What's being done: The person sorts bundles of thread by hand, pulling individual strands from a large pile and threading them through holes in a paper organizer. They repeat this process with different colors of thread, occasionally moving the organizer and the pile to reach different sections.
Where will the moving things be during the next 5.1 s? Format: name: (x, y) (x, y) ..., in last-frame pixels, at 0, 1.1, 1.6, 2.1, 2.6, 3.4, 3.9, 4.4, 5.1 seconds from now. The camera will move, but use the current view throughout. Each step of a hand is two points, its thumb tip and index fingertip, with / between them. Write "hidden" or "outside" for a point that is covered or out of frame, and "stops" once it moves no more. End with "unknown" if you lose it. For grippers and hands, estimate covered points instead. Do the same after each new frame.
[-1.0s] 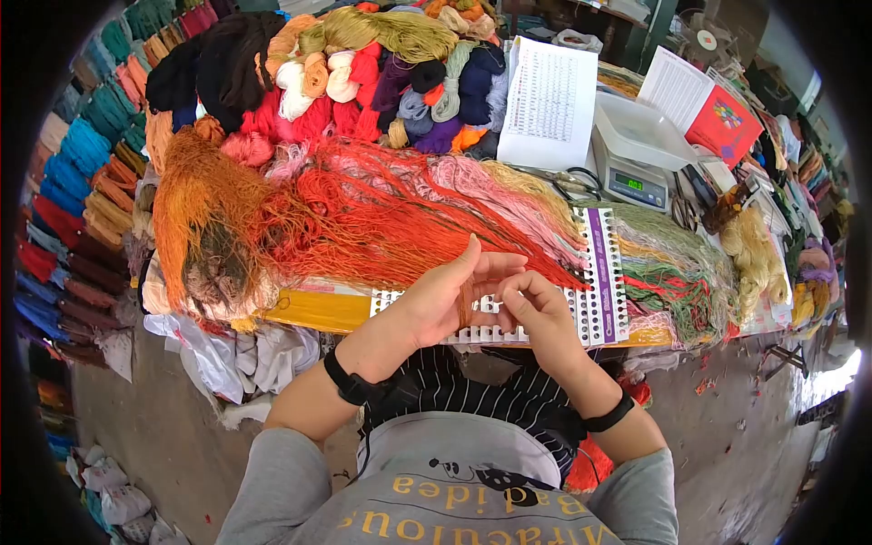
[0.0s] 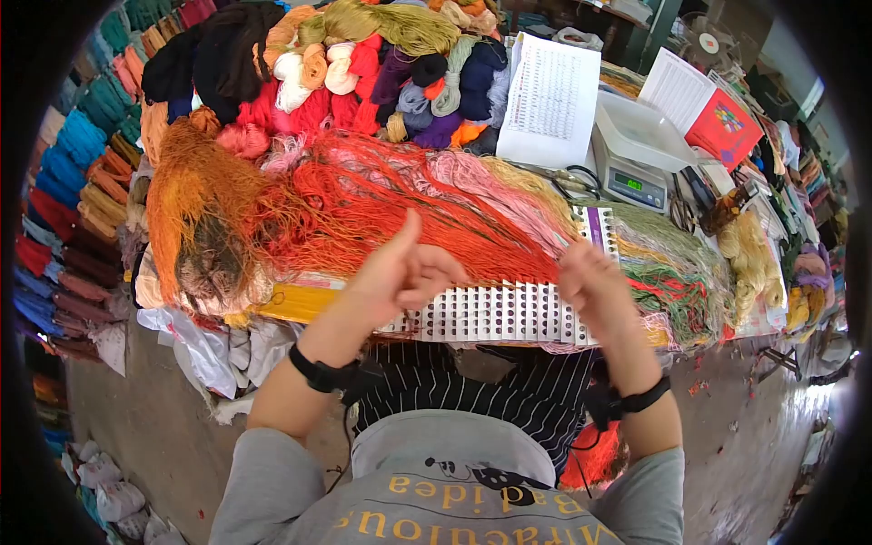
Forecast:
small bunch of orange-brown thread: (406, 289) (459, 280) (412, 272) (331, 271) (341, 266) (456, 297) (486, 265) (497, 276) (469, 317)
left hand: (412, 215)/(456, 275) (501, 293)/(494, 289) (455, 267)/(446, 264) (360, 263)/(353, 262) (379, 253)/(385, 252) (529, 291)/(534, 300) (523, 280)/(524, 287) (523, 287)/(522, 293) (474, 252)/(516, 270)
right hand: (573, 259)/(568, 263) (695, 250)/(688, 248) (724, 263)/(720, 263) (736, 270)/(732, 269) (787, 309)/(783, 306) (546, 286)/(544, 290) (542, 289)/(542, 293) (545, 289)/(541, 296) (502, 321)/(502, 314)

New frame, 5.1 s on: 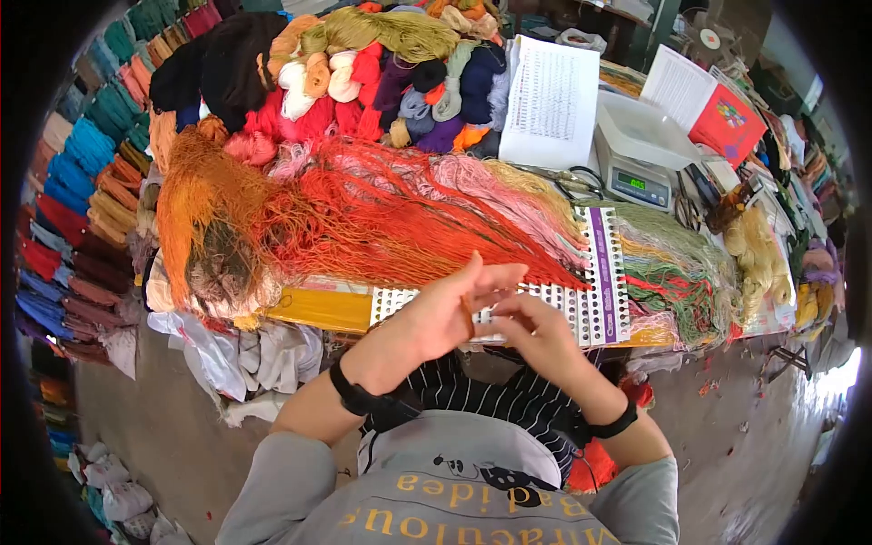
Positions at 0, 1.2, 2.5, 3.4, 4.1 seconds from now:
small bunch of orange-brown thread: (467, 316) (298, 280) (496, 250) (427, 275) (459, 294)
left hand: (472, 252)/(514, 269) (283, 228)/(308, 225) (557, 279)/(556, 283) (444, 227)/(472, 236) (547, 290)/(551, 292)
right hand: (501, 320)/(501, 313) (756, 247)/(750, 247) (696, 213)/(686, 219) (718, 256)/(713, 251) (559, 288)/(558, 292)

